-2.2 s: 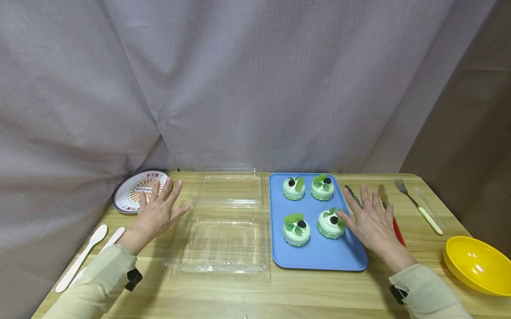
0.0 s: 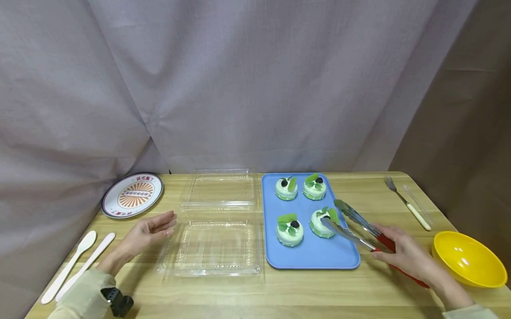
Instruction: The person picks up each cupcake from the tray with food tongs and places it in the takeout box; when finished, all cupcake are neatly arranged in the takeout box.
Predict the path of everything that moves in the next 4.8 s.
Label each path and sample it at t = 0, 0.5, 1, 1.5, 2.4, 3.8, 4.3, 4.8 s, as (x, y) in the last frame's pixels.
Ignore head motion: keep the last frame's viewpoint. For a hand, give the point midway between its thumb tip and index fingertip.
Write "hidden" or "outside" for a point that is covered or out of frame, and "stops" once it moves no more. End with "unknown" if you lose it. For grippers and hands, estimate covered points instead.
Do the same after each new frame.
metal tongs with red handles: (374, 241) (367, 241) (366, 241) (353, 222) (239, 239) (233, 246) (261, 224) (340, 233)
green cupcake with berry: (324, 222) (324, 222) (325, 221) (315, 201) (191, 239) (190, 253) stops
right hand: (377, 239) (370, 243) (369, 241) (361, 224) (243, 238) (235, 248) (267, 225) (343, 235)

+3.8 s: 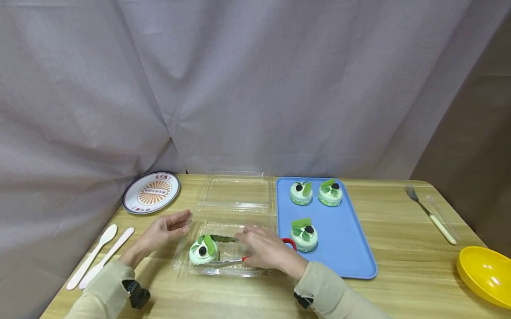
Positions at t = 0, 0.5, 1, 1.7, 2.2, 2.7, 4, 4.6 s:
metal tongs with red handles: (246, 247) (275, 227) (356, 240) (349, 247) (347, 247) (337, 228) (257, 227) (260, 223)
green cupcake with berry: (304, 236) (304, 236) (304, 236) (304, 236) (303, 235) (293, 213) (222, 230) (223, 230)
right hand: (248, 250) (281, 228) (360, 243) (353, 250) (350, 250) (339, 231) (263, 227) (267, 224)

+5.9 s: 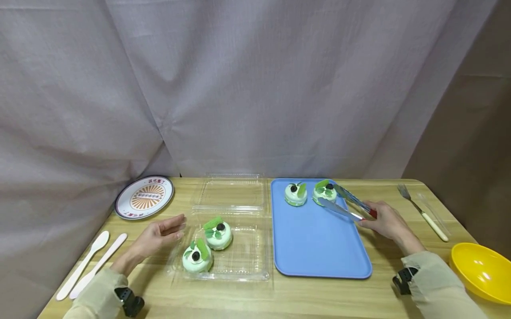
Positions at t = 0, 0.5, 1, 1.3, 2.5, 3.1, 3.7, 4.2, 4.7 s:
metal tongs with red handles: (364, 211) (361, 212) (366, 210) (349, 214) (273, 244) (270, 243) (296, 217) (340, 205) (334, 203)
green cupcake with berry: (324, 193) (325, 193) (328, 188) (306, 191) (225, 256) (225, 257) (228, 260) stops
right hand: (367, 212) (365, 211) (369, 211) (351, 215) (278, 245) (274, 247) (299, 218) (343, 203) (341, 205)

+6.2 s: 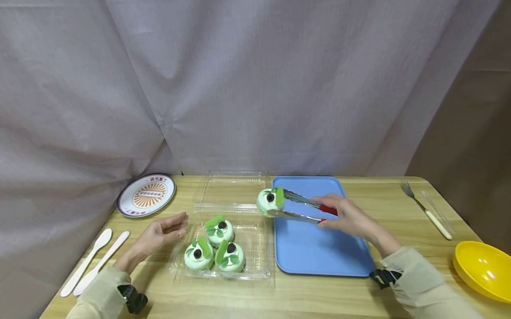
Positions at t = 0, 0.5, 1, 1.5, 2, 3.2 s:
metal tongs with red handles: (315, 212) (291, 221) (287, 221) (286, 219) (285, 220) (304, 213)
green cupcake with berry: (271, 201) (243, 224) (244, 226) (244, 226) (245, 228) (246, 233)
right hand: (321, 212) (295, 221) (292, 222) (292, 221) (291, 222) (306, 214)

